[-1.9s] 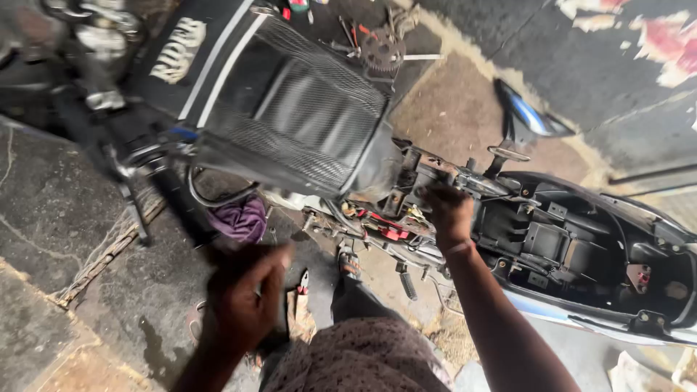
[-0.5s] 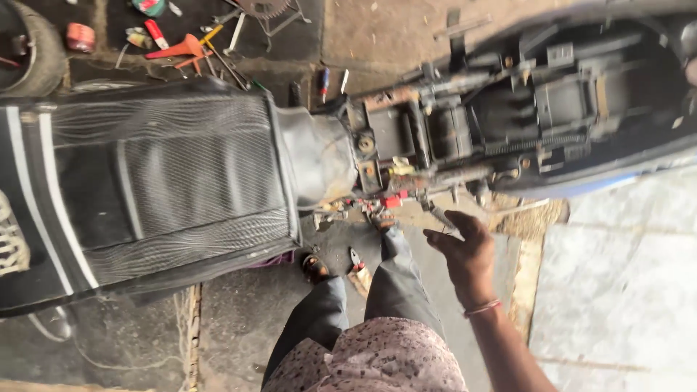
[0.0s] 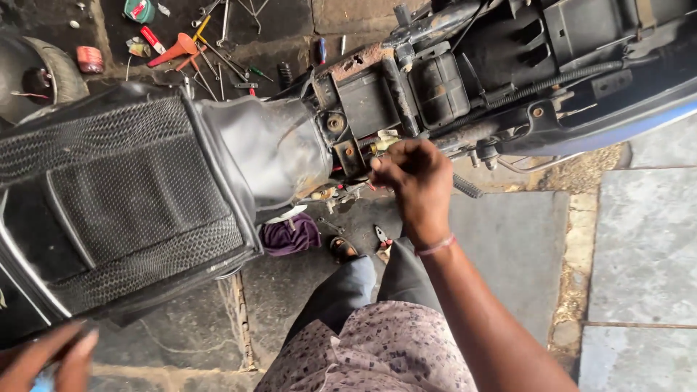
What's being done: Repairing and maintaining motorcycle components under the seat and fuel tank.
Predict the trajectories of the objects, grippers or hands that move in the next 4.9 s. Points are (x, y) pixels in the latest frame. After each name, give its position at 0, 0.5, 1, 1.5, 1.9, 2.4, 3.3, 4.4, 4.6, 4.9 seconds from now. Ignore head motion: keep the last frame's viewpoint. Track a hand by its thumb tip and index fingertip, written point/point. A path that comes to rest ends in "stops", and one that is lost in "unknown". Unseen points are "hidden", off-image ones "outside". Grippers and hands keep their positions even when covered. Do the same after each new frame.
small metal mounting bolt: hidden (355, 124) (348, 119) (347, 118) (347, 119) (344, 125) (339, 134) stops
left hand: (89, 338)/(82, 336) (333, 136)/(329, 110) (339, 129)/(331, 122) (340, 131)/(333, 124) (340, 126)/(332, 124) (342, 140)/(333, 125) (337, 138)/(325, 140) (329, 143)/(317, 109) (324, 144)/(326, 120) (327, 128)/(322, 126)
right hand: (377, 161)/(390, 156) (363, 129)/(360, 124) (366, 131)/(357, 115) (363, 123)/(354, 116) (360, 122)/(354, 118) (374, 144)/(372, 143) (352, 142)/(350, 132) (358, 130)/(350, 124) (348, 139)/(347, 133) (348, 132)/(356, 128)

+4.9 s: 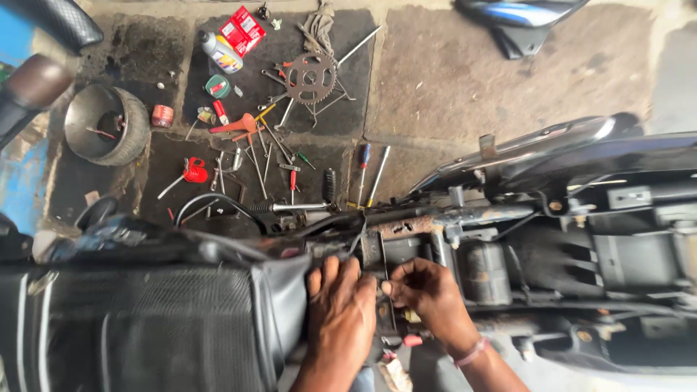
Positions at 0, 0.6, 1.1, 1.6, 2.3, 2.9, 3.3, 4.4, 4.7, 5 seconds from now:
left hand: (372, 294)/(367, 289) outside outside outside/(380, 387) (370, 341)/(366, 329) (369, 342)/(365, 328) (369, 327)/(370, 332) (374, 322)/(371, 326) (370, 334)/(367, 338) outside
right hand: (387, 286)/(395, 282) (411, 376)/(399, 340) outside (424, 349)/(421, 342) (461, 308)/(456, 305) (410, 325)/(405, 315) (370, 325)/(368, 326) (363, 359)/(351, 331) (369, 366)/(362, 328) (372, 374)/(364, 373)

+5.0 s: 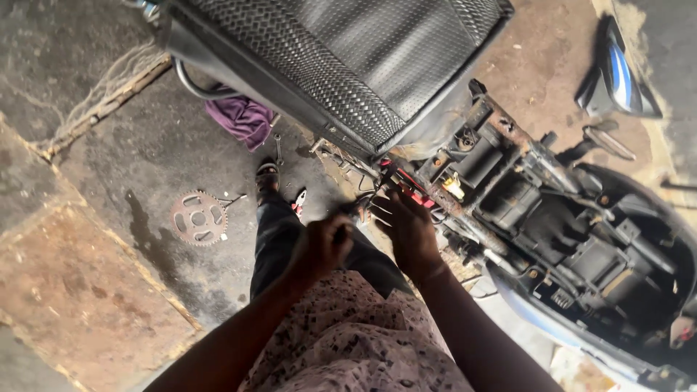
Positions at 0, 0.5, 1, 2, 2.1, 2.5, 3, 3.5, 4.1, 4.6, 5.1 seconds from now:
black tank cover tie strap: (390, 174) (394, 179) (412, 174) (412, 165) (410, 166) (403, 166) (409, 164) (404, 170) (401, 168) (396, 167) (406, 171)
left hand: (344, 224)/(347, 222) (370, 195)/(386, 176) (399, 168)/(401, 159) (404, 167)/(398, 157) (404, 167)/(400, 158) (404, 168)/(404, 160) (403, 161)/(400, 160) (399, 169)/(396, 170) (412, 157)/(391, 165) (405, 153)/(392, 163) (396, 183)/(404, 167)
right hand: (401, 197)/(386, 192) (393, 192)/(386, 192) (425, 179)/(429, 174) (426, 158)/(432, 157) (422, 159)/(426, 158) (404, 175)/(403, 172) (417, 178)/(420, 159) (405, 173)/(405, 172) (396, 186)/(402, 180) (385, 193)/(402, 172) (410, 191)/(411, 171)

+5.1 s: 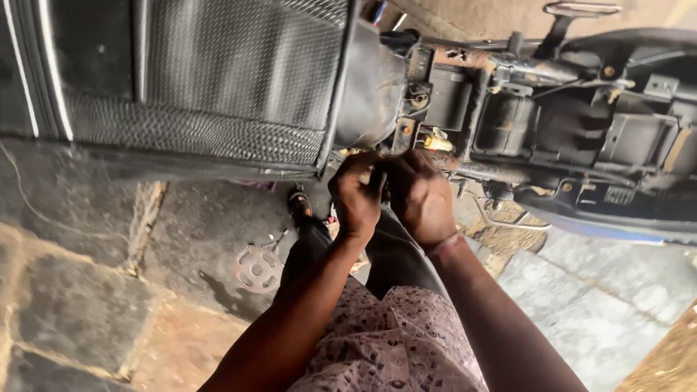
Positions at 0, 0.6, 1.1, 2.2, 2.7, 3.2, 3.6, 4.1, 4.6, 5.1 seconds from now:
black tank cover tie strap: (381, 161) (372, 160) (385, 167) (382, 159) (378, 155) (380, 154) (390, 151) (382, 157) (379, 156) (381, 145)
left hand: (383, 173)/(381, 157) (359, 163)/(362, 148) (371, 184)/(365, 173) (367, 199)/(372, 167) (378, 184)/(386, 164) (374, 149)/(374, 143) (384, 157)/(384, 155) (380, 158)/(374, 157) (383, 169)/(378, 157) (374, 155)/(377, 147)
right hand: (390, 181)/(380, 162) (362, 170)/(369, 162) (391, 185)/(388, 181) (380, 182)/(376, 165) (377, 186)/(376, 173) (391, 160)/(389, 165) (405, 163)/(407, 164) (398, 175)/(398, 170) (386, 169)/(377, 164) (395, 140)/(391, 136)

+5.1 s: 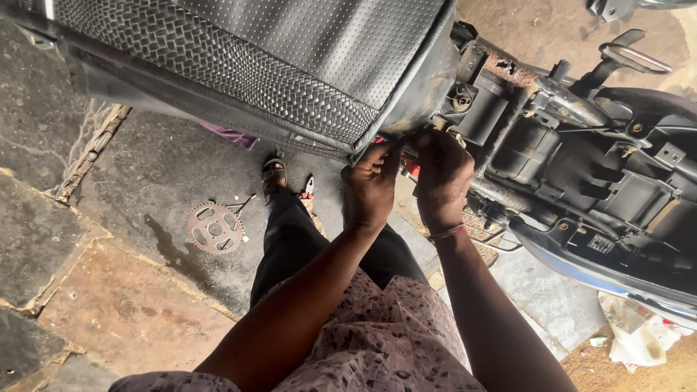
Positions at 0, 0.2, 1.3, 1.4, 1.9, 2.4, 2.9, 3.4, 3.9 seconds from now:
left hand: (396, 149)/(401, 141) (398, 146)/(402, 139) (393, 141)/(394, 137) (395, 139)/(394, 139) (397, 152)/(390, 143) (396, 145)/(397, 142) (408, 139)/(405, 143) (407, 136)/(395, 148) (398, 130)/(391, 146)
right hand: (423, 139)/(421, 134) (412, 142)/(413, 133) (398, 157)/(390, 157) (407, 163)/(395, 155) (406, 154)/(407, 153) (407, 144)/(406, 140) (412, 155)/(415, 154) (427, 162)/(431, 157) (422, 170)/(416, 147)

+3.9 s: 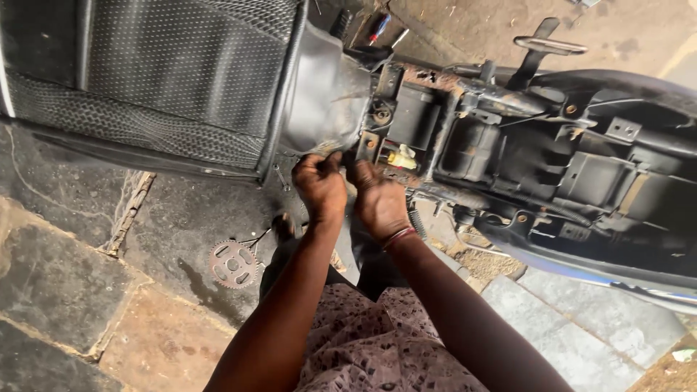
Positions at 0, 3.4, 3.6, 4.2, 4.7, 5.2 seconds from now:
left hand: (340, 153)/(336, 168) (674, 302)/(640, 307) (656, 303)/(635, 306) (636, 284)/(659, 296) outside/(494, 22) (378, 40)/(374, 57)

